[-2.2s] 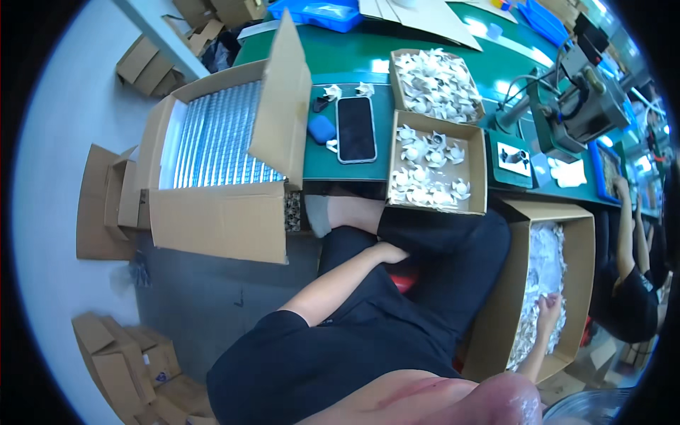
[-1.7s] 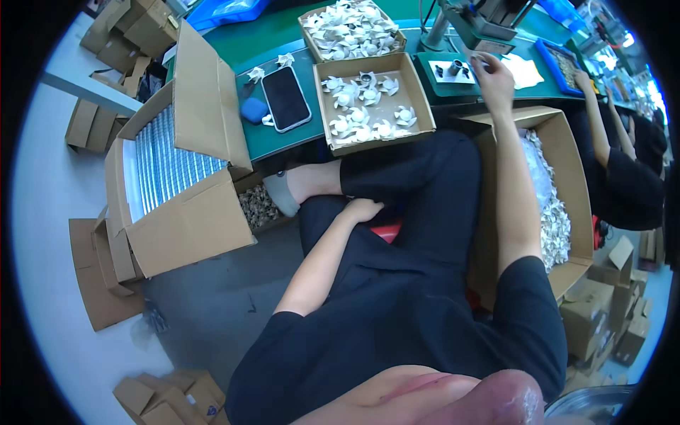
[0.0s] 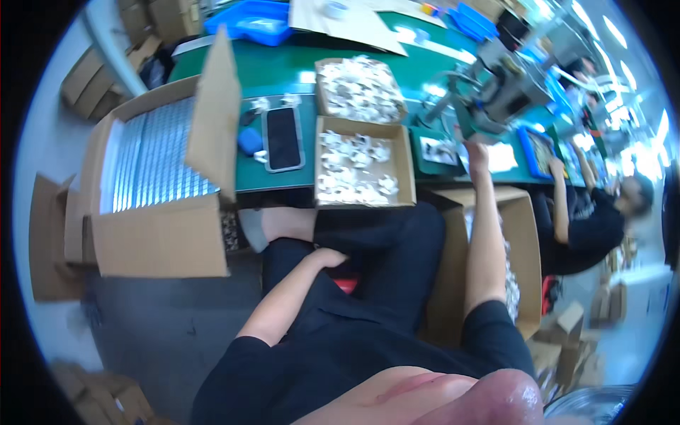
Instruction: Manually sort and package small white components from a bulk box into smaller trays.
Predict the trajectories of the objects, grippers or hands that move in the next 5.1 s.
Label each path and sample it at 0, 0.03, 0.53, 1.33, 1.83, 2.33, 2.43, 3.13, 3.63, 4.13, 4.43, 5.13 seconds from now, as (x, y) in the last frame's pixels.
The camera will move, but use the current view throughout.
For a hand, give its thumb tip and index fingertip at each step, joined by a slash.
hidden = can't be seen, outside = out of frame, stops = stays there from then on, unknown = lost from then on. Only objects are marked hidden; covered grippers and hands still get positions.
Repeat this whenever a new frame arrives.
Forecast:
white plastic fan impeller: (450, 150) (450, 150) (395, 154) hidden hidden hidden hidden hidden hidden hidden hidden hidden
white plastic fan impeller: hidden hidden hidden hidden hidden hidden hidden (509, 290) (513, 216) (455, 133) (448, 138) (456, 143)
short stack of metal rings: hidden hidden (338, 260) (329, 268) (326, 258) (329, 257) (328, 258) (333, 261) (332, 261) (327, 258) stops
small metal ring: hidden hidden hidden hidden (454, 155) (434, 145) (432, 144) (438, 142) (438, 142) (438, 142) hidden hidden
left hand: (351, 251)/(354, 240) (350, 252)/(353, 239) (347, 258)/(342, 263) (343, 258)/(350, 261) (338, 244)/(352, 251) (341, 242)/(353, 254) (342, 242)/(352, 255) (348, 250)/(353, 263) (347, 250)/(353, 264) (338, 244)/(347, 258) (334, 236)/(343, 252) (335, 239)/(343, 254)
right hand: (463, 143)/(462, 131) (455, 146)/(454, 132) (406, 157)/(414, 141) (344, 264)/(339, 256) (450, 156)/(450, 148) (436, 141)/(441, 138) (443, 142)/(448, 140) (502, 297)/(502, 297) (518, 220)/(516, 211) (455, 124)/(447, 125) (444, 126)/(437, 130) (458, 123)/(450, 121)

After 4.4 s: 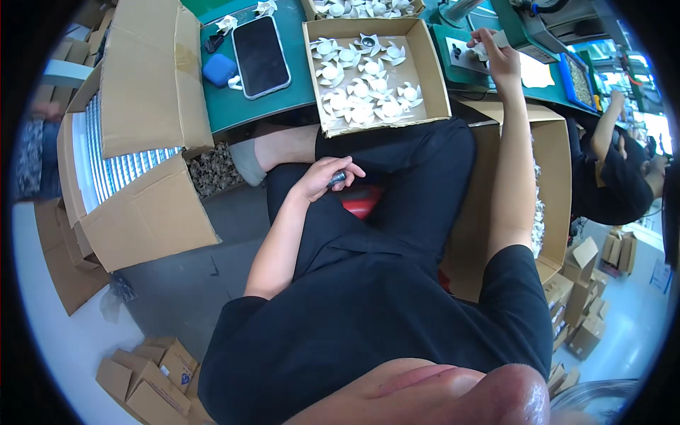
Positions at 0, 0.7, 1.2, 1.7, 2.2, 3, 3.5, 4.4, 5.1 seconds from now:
white plastic fan impeller: (488, 47) (491, 54) (487, 55) (380, 74) hidden hidden hidden hidden hidden
white plastic fan impeller: hidden hidden hidden hidden hidden hidden (509, 230) (488, 48) (480, 50)
short stack of metal rings: (337, 177) (340, 179) (338, 179) (341, 180) (370, 189) hidden hidden hidden hidden
small metal ring: hidden hidden hidden hidden (396, 168) hidden hidden (476, 51) hidden
left hand: (348, 156)/(360, 174) (349, 160)/(360, 177) (348, 160)/(359, 177) (345, 150)/(368, 170) (366, 152)/(395, 159) (368, 177)/(368, 186) (368, 176)/(361, 187) (369, 175)/(358, 190) (371, 178)/(357, 191)
right hand: (483, 32)/(472, 35) (495, 31)/(484, 28) (495, 55)/(491, 43) (429, 80)/(441, 55) (402, 173)/(405, 159) (547, 97)/(546, 87) (511, 233)/(511, 228) (497, 43)/(489, 43) (504, 46)/(498, 46)

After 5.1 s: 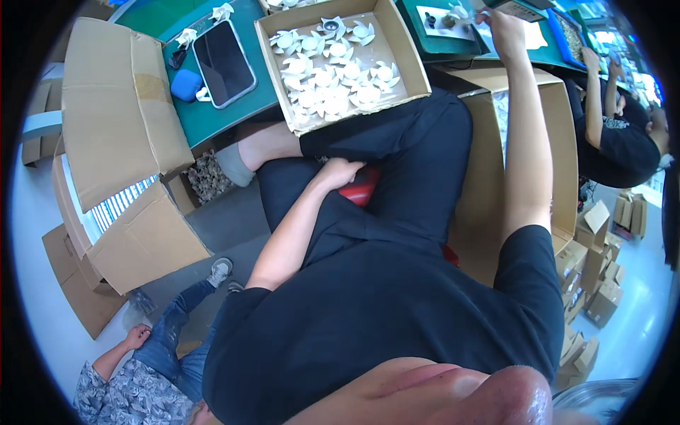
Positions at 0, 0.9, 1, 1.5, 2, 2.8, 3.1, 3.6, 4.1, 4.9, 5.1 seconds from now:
white plastic fan impeller: (460, 16) (365, 44) (365, 44) hidden hidden hidden hidden hidden hidden hidden hidden
white plastic fan impeller: hidden hidden hidden hidden hidden hidden (510, 202) (501, 43) (461, 17) stops
small metal ring: hidden hidden hidden (365, 167) hidden hidden hidden hidden (448, 21) hidden hidden
left hand: (364, 163)/(351, 178) (356, 143)/(378, 163) (353, 140)/(378, 159) (349, 136)/(380, 145) (365, 165)/(373, 175) (366, 165)/(363, 173) (366, 165)/(361, 175) (367, 164)/(362, 174) (367, 163)/(355, 179) stops
right hand: (485, 8)/(479, 9) (398, 44)/(408, 16) (394, 63)/(400, 35) (367, 171)/(367, 152) (448, 15)/(457, 16) (511, 201)/(511, 191) (507, 210)/(513, 206) (504, 56)/(511, 47) (456, 17)/(458, 5) (474, 19)/(472, 10) (476, 5)/(475, 5)

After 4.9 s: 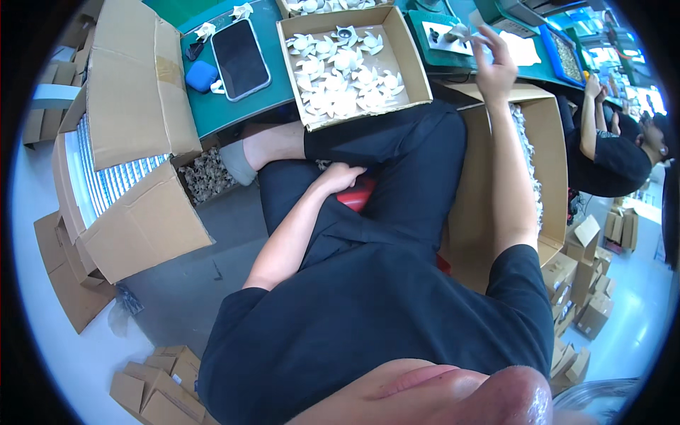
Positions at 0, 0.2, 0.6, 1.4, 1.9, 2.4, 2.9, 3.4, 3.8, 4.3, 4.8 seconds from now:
white plastic fan impeller: hidden hidden hidden hidden hidden hidden hidden hidden (523, 192) (534, 87) (475, 23)
small metal ring: hidden hidden hidden hidden (482, 82) (469, 54) (457, 32) stops
left hand: (364, 169)/(350, 184) (363, 169)/(351, 184) (364, 168)/(356, 181) (355, 140)/(386, 139) (358, 138)/(377, 150) (362, 165)/(367, 177) (363, 166)/(364, 175) (363, 166)/(362, 174) (361, 165)/(361, 173) (362, 170)/(354, 184) (362, 166)/(354, 182)
right hand: (477, 36)/(475, 28) (479, 24)/(478, 24) (457, 38)/(460, 23) (376, 186)/(376, 177) (476, 87)/(479, 81) (455, 29)/(461, 26) (531, 124)/(536, 120) (509, 199)/(516, 199) (517, 190)/(524, 193) (536, 89)/(541, 85) (469, 34)/(478, 25)

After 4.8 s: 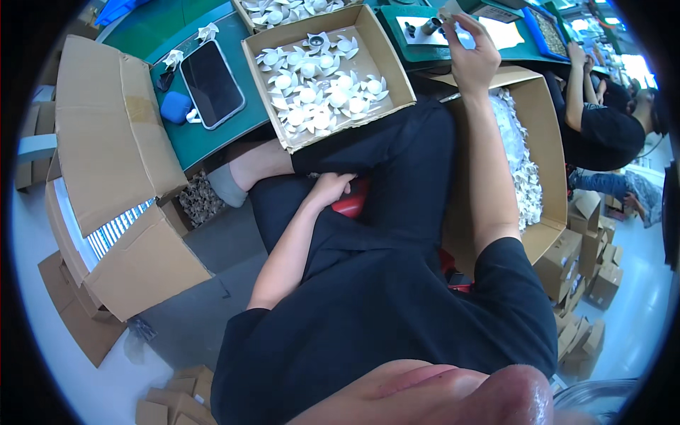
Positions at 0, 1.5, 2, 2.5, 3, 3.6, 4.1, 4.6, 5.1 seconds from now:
white plastic fan impeller: (449, 14) (439, 30) (394, 46) hidden hidden hidden hidden hidden hidden
small metal ring: hidden (340, 196) (332, 210) (342, 212) (361, 213) (382, 139) (403, 64) stops
left hand: (353, 174)/(347, 191) (345, 172)/(351, 178) (312, 165)/(341, 173) (316, 154)/(358, 149) (325, 172)/(360, 167) (127, 312)/(142, 264) (96, 137)/(98, 137) (148, 82)/(149, 83) (147, 114)/(144, 116)
right hand: (445, 26)/(453, 15) (433, 31)/(441, 14) (394, 54)/(405, 25) (354, 196)/(342, 181) (374, 178)/(367, 169) (446, 31)/(450, 24) (466, 40)/(462, 34) (518, 87)/(515, 82) (533, 143)/(530, 138)

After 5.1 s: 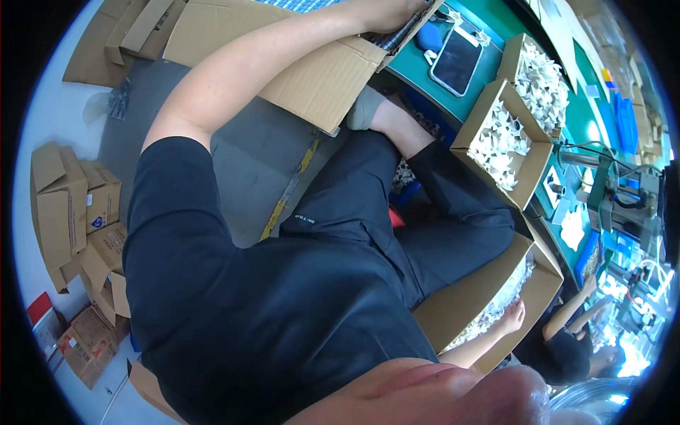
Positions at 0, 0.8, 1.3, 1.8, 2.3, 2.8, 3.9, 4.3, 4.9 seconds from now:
white plastic fan impeller: hidden hidden hidden hidden hidden hidden hidden (518, 306) (565, 189)
long stack of metal rings: hidden hidden hidden hidden hidden (370, 32) outside outside (406, 155)
left hand: (409, 10)/(398, 5) (370, 17)/(351, 4) outside outside (406, 13)/(384, 6) (386, 25)/(371, 17) outside outside (406, 102)/(432, 147)
right hand: (521, 304)/(522, 301) (469, 320)/(474, 318) (471, 317)/(474, 315) (467, 323)/(467, 323) (468, 320)/(469, 322) (471, 314)/(472, 318) (481, 291)/(483, 291) (517, 307)/(522, 303) (562, 191)/(570, 188)

